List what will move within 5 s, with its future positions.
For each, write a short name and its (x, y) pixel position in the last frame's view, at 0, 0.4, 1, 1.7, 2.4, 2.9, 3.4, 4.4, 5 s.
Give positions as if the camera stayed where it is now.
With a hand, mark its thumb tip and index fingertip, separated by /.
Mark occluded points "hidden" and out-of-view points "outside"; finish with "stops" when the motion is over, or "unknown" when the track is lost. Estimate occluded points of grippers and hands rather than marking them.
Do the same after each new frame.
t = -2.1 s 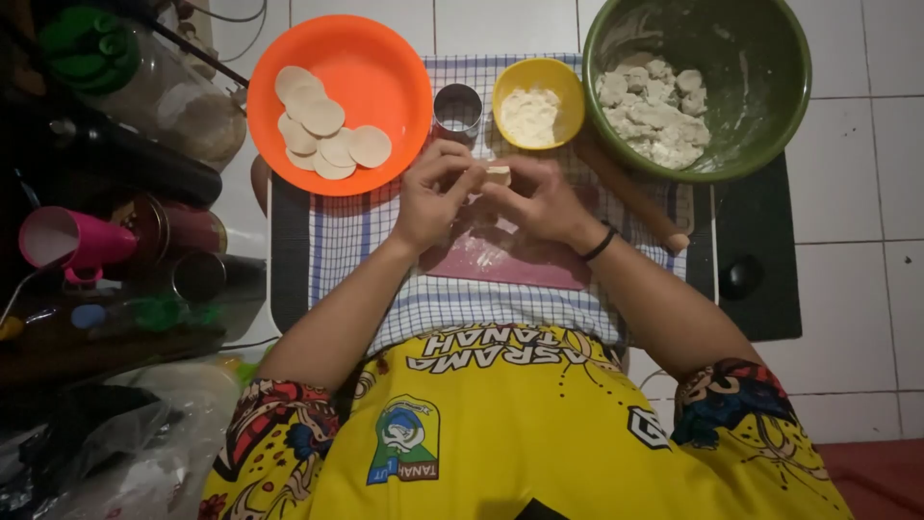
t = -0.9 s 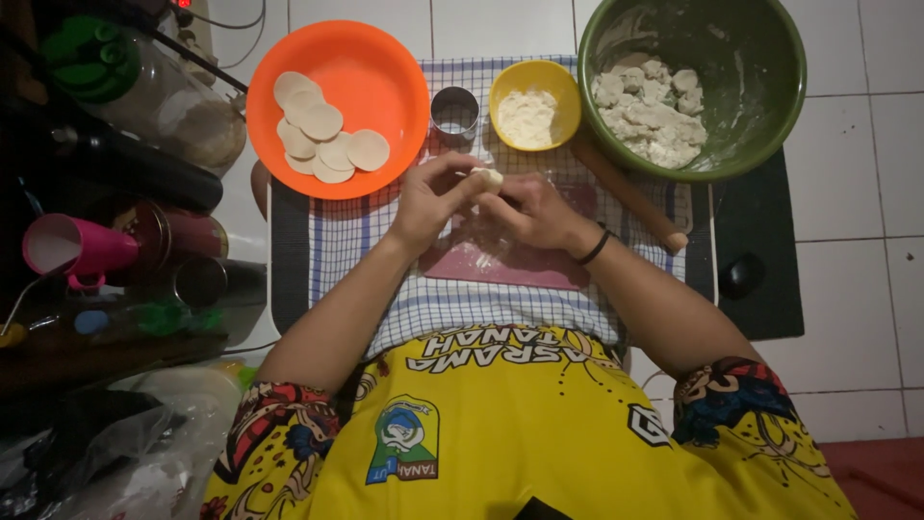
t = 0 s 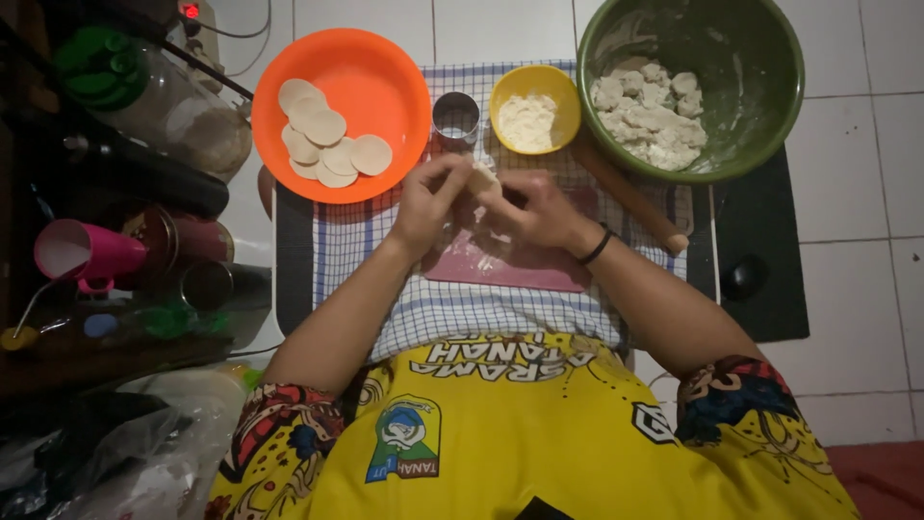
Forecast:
small piece of white dough: (484, 181) (481, 180) (485, 174) (497, 178) (505, 182) (505, 202) (505, 204) (491, 214) (497, 214)
left hand: (470, 166)/(477, 174) (464, 167)/(471, 168) (479, 169)/(489, 168) (494, 184)/(488, 196) (494, 176)/(498, 195) (492, 192)/(492, 211) (493, 198)/(491, 223) (511, 236)/(492, 230) (500, 215)/(487, 229)
right hand: (480, 198)/(499, 212) (485, 190)/(501, 209) (484, 190)/(512, 214) (489, 193)/(506, 209) (492, 194)/(513, 215) (491, 213)/(516, 227) (498, 216)/(525, 227) (505, 203)/(518, 233) (508, 198)/(519, 229)

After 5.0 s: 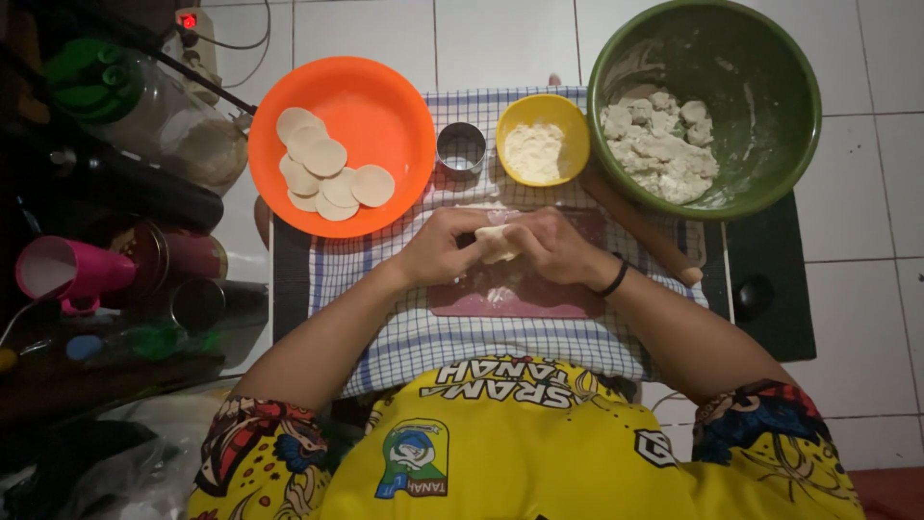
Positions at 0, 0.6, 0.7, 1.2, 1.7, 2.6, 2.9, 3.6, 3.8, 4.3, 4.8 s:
small piece of white dough: (497, 240) (501, 238) (504, 233) (495, 233) (495, 231) (490, 217) (493, 237) (496, 231) (494, 235) (502, 218) (489, 226)
left hand: (499, 241)/(487, 254) (496, 222)/(495, 239) (496, 222)/(494, 239) (495, 227)/(481, 254) (492, 226)/(480, 255) (477, 208)/(488, 235) (497, 230)/(502, 213) (493, 224)/(497, 211) (492, 222)/(496, 217) (491, 215)/(491, 208) (465, 189)/(488, 191)
right hand: (507, 225)/(518, 254) (496, 238)/(518, 259) (493, 249)/(515, 256) (493, 244)/(504, 248) (492, 250)/(502, 259) (489, 235)/(507, 245) (493, 240)/(510, 253) (504, 219)/(509, 236) (502, 221)/(504, 236) (488, 229)/(488, 227) (496, 229)/(475, 225)

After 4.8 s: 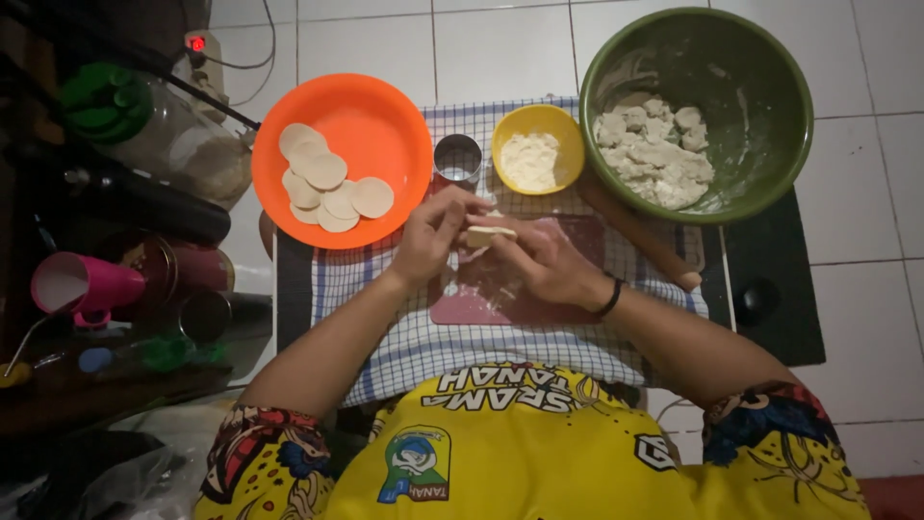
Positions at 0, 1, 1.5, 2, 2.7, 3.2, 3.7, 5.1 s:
small piece of white dough: (488, 235) (491, 262) (500, 249) (487, 248) hidden hidden (492, 239) (487, 246)
left hand: (465, 200)/(487, 201) (468, 208)/(494, 217) (463, 203)/(498, 223) (468, 202)/(501, 219) (470, 212)/(498, 222) (467, 208)/(496, 219) (464, 202)/(494, 211) (465, 208)/(492, 221)
right hand: (495, 238)/(475, 235) (485, 288)/(456, 231) (482, 271)/(468, 252) (492, 235)/(473, 232) (483, 257)/(507, 281) (486, 246)/(463, 242) (480, 259)/(466, 241) (486, 249)/(475, 250)

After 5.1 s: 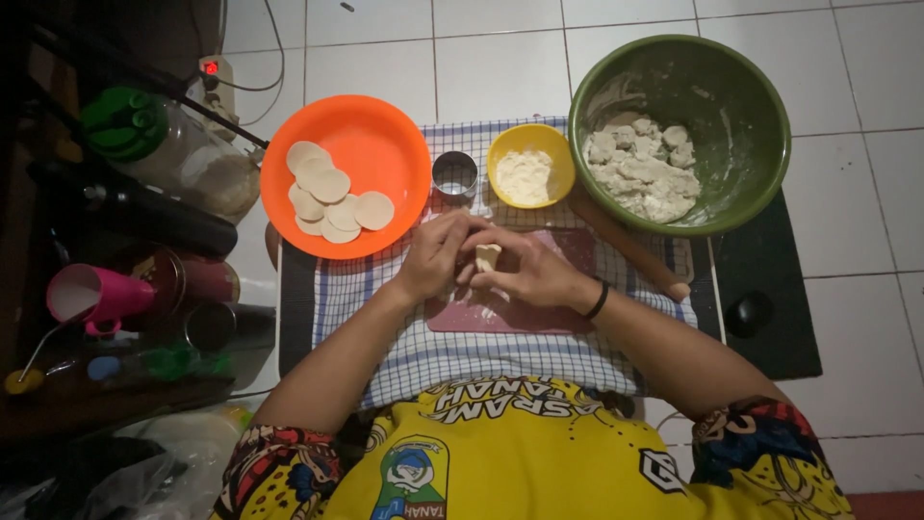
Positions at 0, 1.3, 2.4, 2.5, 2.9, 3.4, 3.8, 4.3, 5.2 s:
right hand: (486, 261)/(475, 261) (481, 265)/(469, 261) (485, 262)/(465, 257) (476, 273)/(460, 257) (482, 265)/(464, 250) (475, 261)/(466, 252) (481, 260)/(468, 250) (481, 256)/(466, 249) (482, 268)/(469, 236)

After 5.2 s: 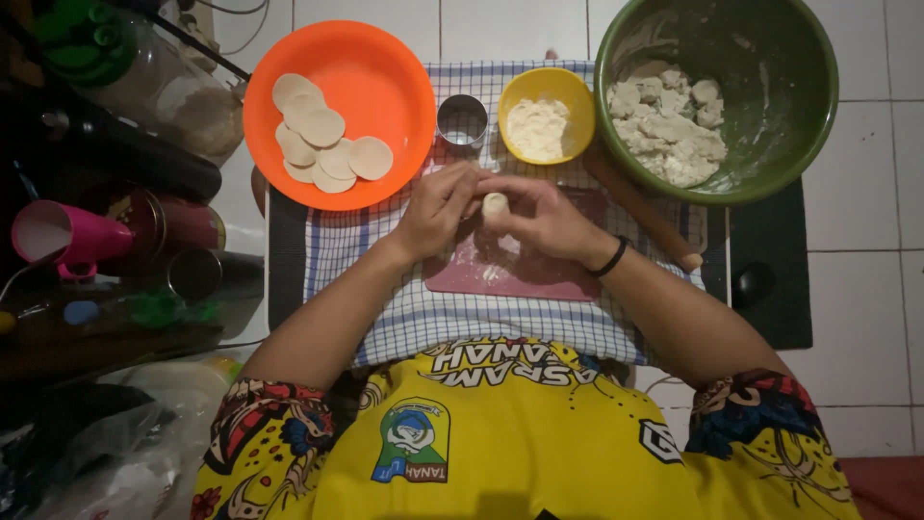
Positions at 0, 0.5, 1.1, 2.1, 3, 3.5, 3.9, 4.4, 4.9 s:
left hand: (472, 173)/(496, 196) (476, 176)/(503, 189) (475, 175)/(497, 197) (473, 174)/(499, 181) (498, 199)/(506, 174) (498, 200)/(502, 172) (492, 185)/(503, 169) (485, 182)/(499, 175) (467, 166)/(497, 166)
right hand: (485, 224)/(472, 188) (488, 209)/(469, 191) (485, 213)/(468, 197) (487, 226)/(469, 186) (483, 222)/(466, 204) (481, 227)/(473, 214) (490, 191)/(471, 180) (488, 201)/(475, 182) (489, 194)/(470, 174)

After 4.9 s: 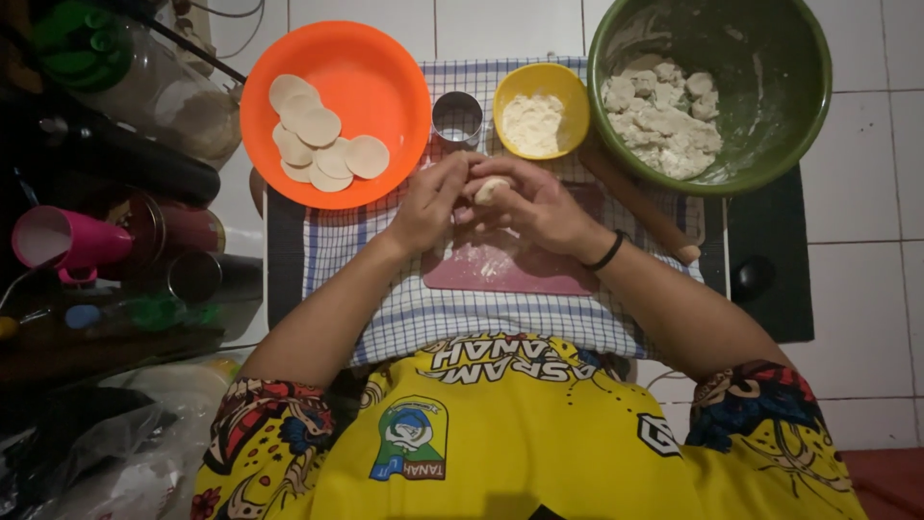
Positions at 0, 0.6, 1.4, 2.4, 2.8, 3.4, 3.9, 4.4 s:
left hand: (463, 165)/(494, 165) (472, 169)/(497, 168) (477, 170)/(497, 168) (474, 170)/(494, 168) (476, 172)/(496, 174) (496, 185)/(495, 163) (497, 188)/(496, 183) (472, 168)/(493, 182)
right hand: (485, 193)/(467, 173) (483, 195)/(468, 188) (473, 201)/(470, 180) (477, 206)/(470, 178) (479, 208)/(473, 181) (476, 209)/(471, 176) (486, 203)/(498, 134) (484, 191)/(479, 190)

